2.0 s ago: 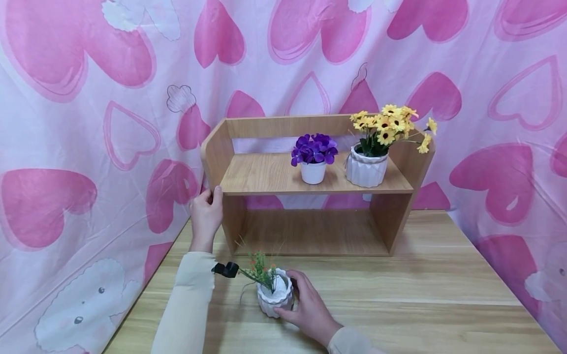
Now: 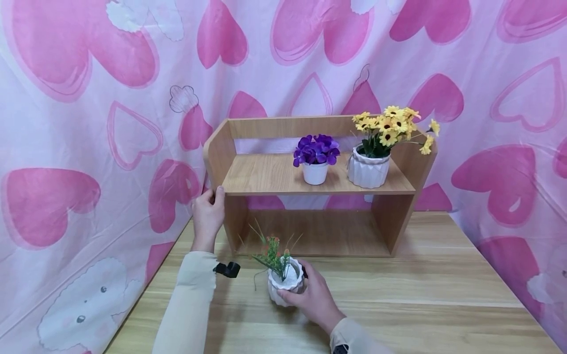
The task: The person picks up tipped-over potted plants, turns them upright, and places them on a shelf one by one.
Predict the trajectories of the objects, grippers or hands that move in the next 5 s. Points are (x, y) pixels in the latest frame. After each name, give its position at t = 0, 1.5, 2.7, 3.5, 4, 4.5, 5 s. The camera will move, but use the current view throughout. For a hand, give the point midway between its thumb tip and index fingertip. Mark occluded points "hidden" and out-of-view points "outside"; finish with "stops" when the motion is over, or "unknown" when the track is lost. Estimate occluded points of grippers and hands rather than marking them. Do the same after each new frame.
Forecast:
white pot with green grass and small orange flowers: (285, 282) (275, 221) (265, 185) (264, 172) (263, 168) stops
right hand: (287, 278) (275, 214) (266, 174) (266, 161) (266, 158) (266, 155) (269, 160)

